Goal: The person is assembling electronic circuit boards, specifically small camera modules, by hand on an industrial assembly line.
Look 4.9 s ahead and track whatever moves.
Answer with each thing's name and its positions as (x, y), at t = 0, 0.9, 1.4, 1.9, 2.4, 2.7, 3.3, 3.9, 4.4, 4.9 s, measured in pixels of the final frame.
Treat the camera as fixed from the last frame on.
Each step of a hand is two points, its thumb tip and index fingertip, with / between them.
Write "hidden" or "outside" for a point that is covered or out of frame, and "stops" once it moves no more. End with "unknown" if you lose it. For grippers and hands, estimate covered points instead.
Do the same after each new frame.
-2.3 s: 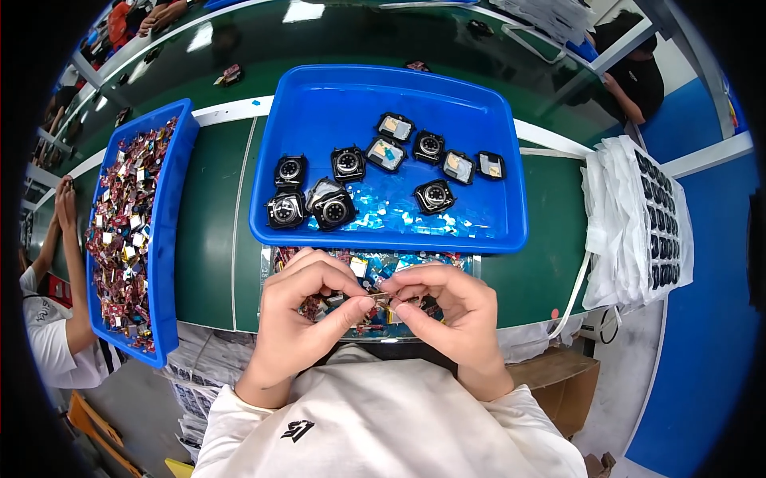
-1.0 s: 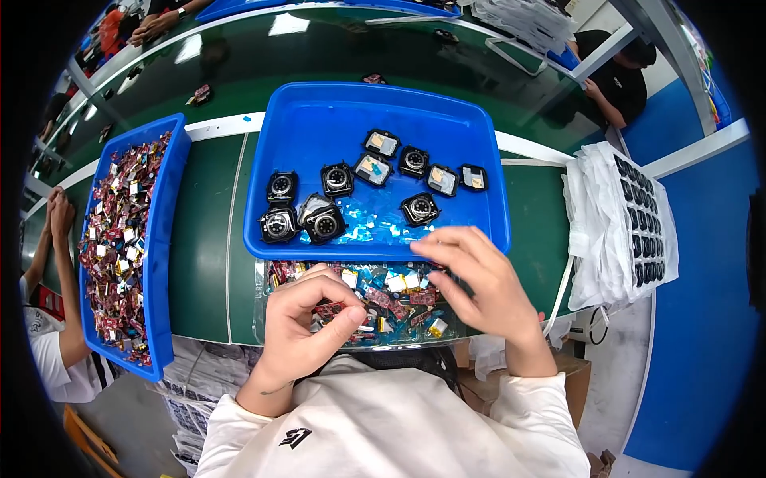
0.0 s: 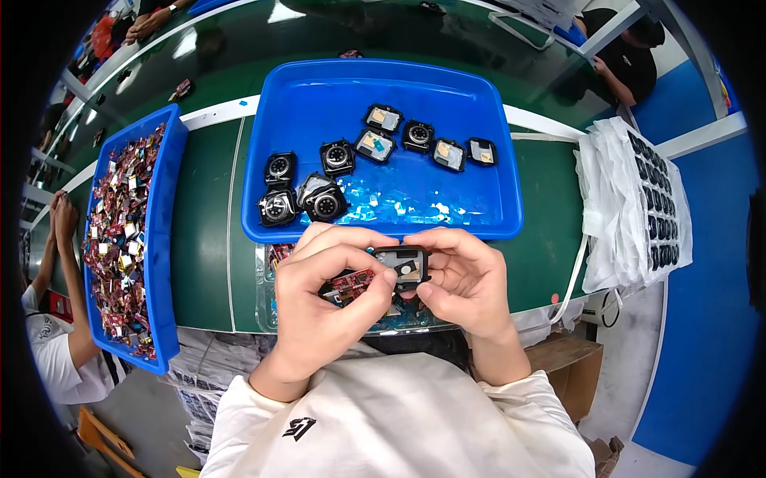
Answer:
black smartwatch case: (401, 265) (406, 262) (425, 263) (422, 279) (425, 206) (508, 60) (489, 75) stops
red circuit board with battery: (351, 284) (363, 285) (395, 272) (405, 280) (419, 208) (503, 58) (489, 73) stops
left hand: (384, 277)/(381, 272) (385, 269)/(383, 267) (387, 285)/(382, 274) (393, 287)/(378, 262) (382, 277)/(376, 271) (335, 265)/(324, 281) (368, 314)/(356, 286) (374, 305)/(364, 286) (394, 345)/(367, 303) (376, 295)/(370, 275)
right hand: (416, 293)/(412, 233) (402, 269)/(404, 248) (417, 263)/(429, 239) (413, 290)/(434, 275) (437, 200)/(435, 181) (512, 56)/(512, 63) (534, 77)/(517, 98) (391, 300)/(391, 284) (398, 282)/(391, 250) (398, 288)/(391, 276)

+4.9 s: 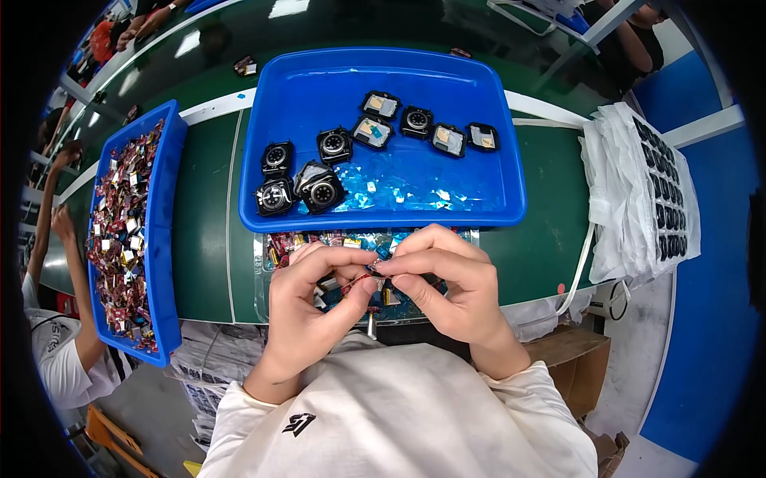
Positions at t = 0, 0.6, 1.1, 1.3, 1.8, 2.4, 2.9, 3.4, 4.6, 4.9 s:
black smartwatch case: (449, 140) (449, 140) (449, 140) (449, 140) (459, 167) (393, 259) (398, 247) (411, 253) (526, 66) (510, 65)
red circuit board with battery: (363, 278) (358, 288) (327, 279) (325, 288) (321, 304) (341, 280) (355, 284) (384, 272) (523, 62) (508, 64)
left hand: (373, 285)/(367, 264) (380, 296)/(378, 289) (366, 287)/(362, 283) (366, 287)/(362, 283) (375, 288)/(371, 282) (379, 266)/(375, 259) (393, 272)/(388, 255) (385, 282)/(381, 268) (394, 288)/(377, 298) (364, 279)/(350, 288)
right hand: (395, 277)/(387, 264) (409, 283)/(403, 258) (425, 268)/(428, 257) (445, 223)/(430, 208) (457, 158)/(450, 127) (400, 268)/(396, 234) (411, 253)/(413, 235) (411, 258)/(431, 250) (536, 68)/(535, 68) (517, 62)/(522, 67)

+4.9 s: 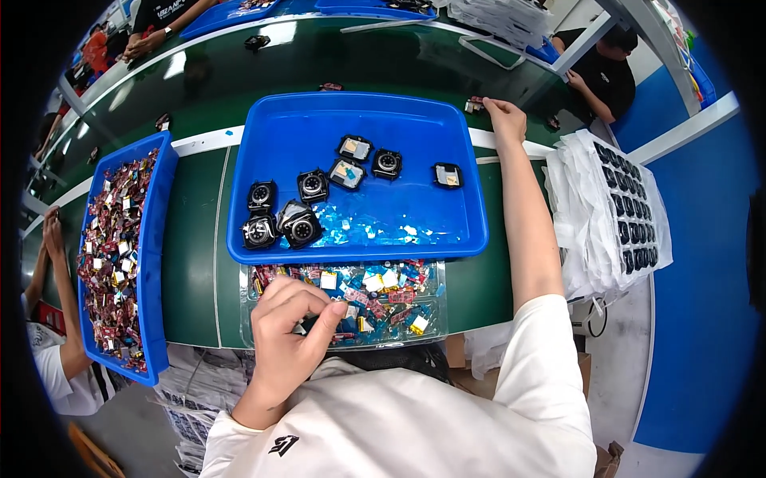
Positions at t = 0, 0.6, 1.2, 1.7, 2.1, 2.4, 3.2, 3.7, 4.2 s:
black smartwatch case: (478, 103) (439, 111) stops
black smartwatch case: (446, 176) (446, 176) (446, 176) (446, 176) (446, 176) (446, 176) (446, 176) (451, 176) (374, 290)
red circuit board with battery: (475, 102) (438, 110) stops
red circuit board with battery: hidden (367, 305) (358, 310) (363, 297) (351, 299) (341, 305) (337, 309) (322, 324) (334, 312)
left hand: (340, 306)/(327, 315) (357, 311)/(345, 299) (338, 314)/(341, 304) (328, 295)/(331, 282) (338, 302)/(333, 292) (347, 314)/(339, 305) (353, 313)/(349, 308) (348, 329)/(342, 324) (356, 309)/(355, 304)
right hand: (485, 99)/(490, 103) (397, 314)/(391, 293) (375, 307)/(381, 301) (376, 298)/(381, 294) (369, 298)/(375, 294) (373, 309)/(369, 295) (383, 315)/(384, 307) (459, 176)/(468, 158) (380, 297)/(373, 264)

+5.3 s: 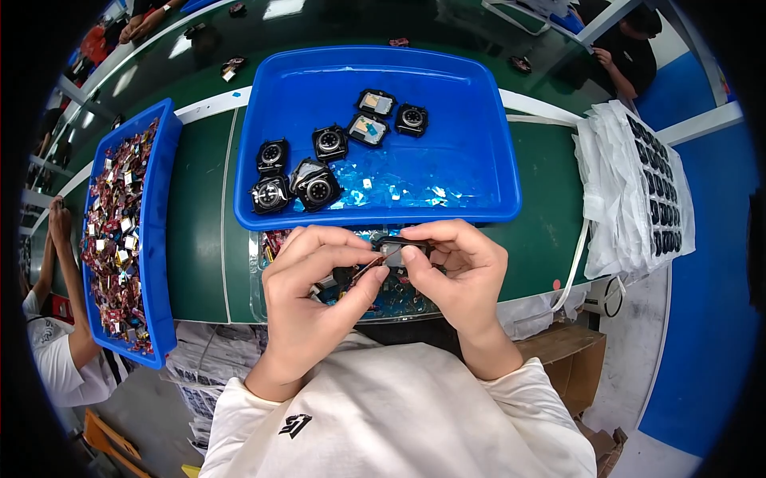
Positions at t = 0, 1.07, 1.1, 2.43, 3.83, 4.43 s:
black smartwatch case: (402, 251) (391, 291) (397, 300) hidden (548, 84) (548, 84)
red circuit board with battery: (367, 266) (389, 317) (392, 325) hidden (547, 82) (547, 82)
left hand: (375, 272)/(371, 258) (386, 299)/(385, 283) (388, 312)/(390, 294) (336, 282)/(327, 259) (367, 281)/(364, 271) (361, 282)/(354, 269)
right hand: (403, 253)/(407, 231) (403, 316)/(400, 299) (407, 332)/(403, 316) (554, 84)/(563, 81) (385, 281)/(390, 259) (395, 275)/(405, 264)

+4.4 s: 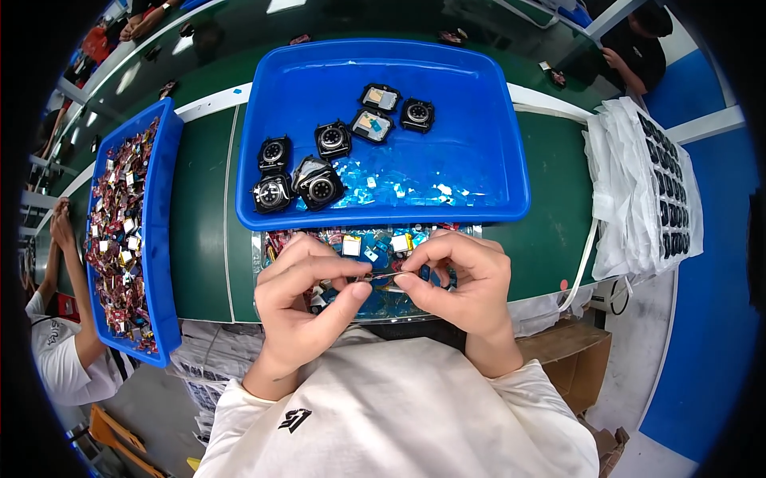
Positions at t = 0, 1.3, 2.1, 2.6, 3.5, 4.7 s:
black smartwatch case: (320, 189) (320, 189) (325, 190) (390, 246) (385, 249) (403, 263)
red circuit board with battery: (378, 275) (334, 296) (256, 301) (290, 280) (339, 264) (385, 265)
left hand: (365, 283)/(358, 269) (385, 298)/(383, 291) (323, 287)/(318, 277) (356, 273)/(346, 273) (370, 258)/(359, 259) (384, 268)/(368, 252)
right hand: (400, 275)/(410, 264) (433, 296)/(434, 291) (354, 185)/(331, 166) (400, 263)/(392, 232) (393, 259)/(381, 229) (397, 265)/(404, 241)

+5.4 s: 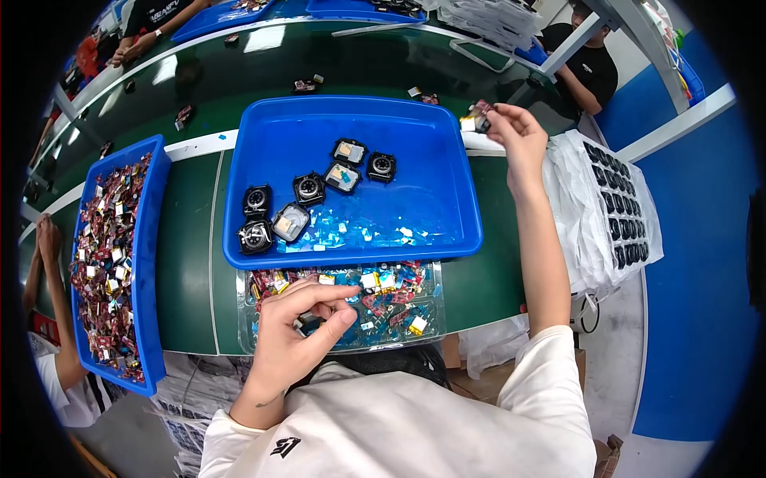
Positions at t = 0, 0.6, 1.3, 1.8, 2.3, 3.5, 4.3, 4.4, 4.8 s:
black smartwatch case: (483, 116) (514, 118) (486, 126) stops
red circuit board with battery: (479, 111) (508, 118) (486, 128) stops
red circuit board with battery: hidden hidden (341, 290) (381, 290) (355, 305) (343, 311) (349, 327) (347, 331) (325, 322)
left hand: (354, 316)/(354, 289) (361, 300)/(360, 274) (345, 299)/(329, 295) (339, 296)/(329, 285) (346, 306)/(335, 308) (362, 317)/(358, 300) (371, 330)/(368, 320) (374, 340)/(371, 330) (345, 326)/(341, 321)
right hand: (491, 113)/(493, 107) (515, 116)/(523, 121) (459, 163)/(453, 155) (380, 295)/(376, 280) (366, 309)/(361, 299) (380, 309)/(381, 297) (384, 330)/(389, 328) (388, 329)/(391, 330) (391, 263)/(389, 257)

